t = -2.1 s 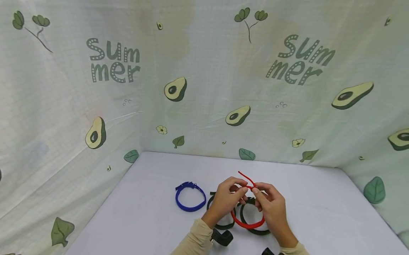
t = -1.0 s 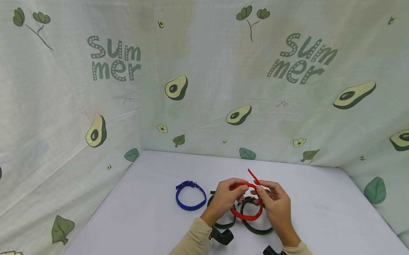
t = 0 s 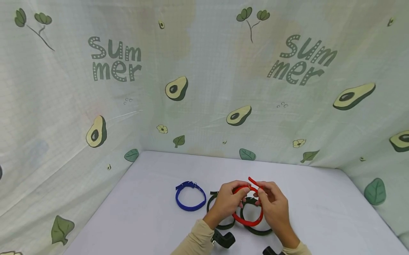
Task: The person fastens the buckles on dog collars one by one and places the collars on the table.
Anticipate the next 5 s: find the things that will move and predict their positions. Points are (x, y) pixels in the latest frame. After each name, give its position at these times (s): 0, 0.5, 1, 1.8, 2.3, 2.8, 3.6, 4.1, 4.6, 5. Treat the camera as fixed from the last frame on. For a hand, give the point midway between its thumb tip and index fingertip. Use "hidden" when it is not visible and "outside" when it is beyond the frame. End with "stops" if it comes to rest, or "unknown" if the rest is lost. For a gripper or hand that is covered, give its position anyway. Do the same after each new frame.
red dog collar: (248, 206) (247, 206) (247, 206) (245, 204) (249, 206) (248, 205) (256, 208) (257, 202) (264, 207) (274, 210)
left hand: (253, 191) (253, 191) (253, 191) (252, 189) (251, 187) (249, 187) (251, 192) (248, 189) (254, 194) (261, 200)
right hand: (261, 188) (261, 187) (261, 191) (259, 190) (256, 191) (256, 191) (263, 190) (269, 195) (279, 202) (286, 202)

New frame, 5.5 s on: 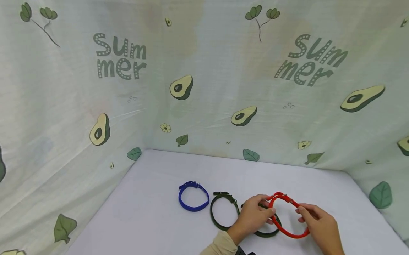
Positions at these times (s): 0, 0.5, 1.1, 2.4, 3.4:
red dog collar: (289, 215) (296, 218) (301, 219) stops
left hand: (278, 207) (286, 211) (292, 217) (289, 221) (289, 218)
right hand: (303, 208) (311, 212) (318, 216) (321, 220) (322, 218)

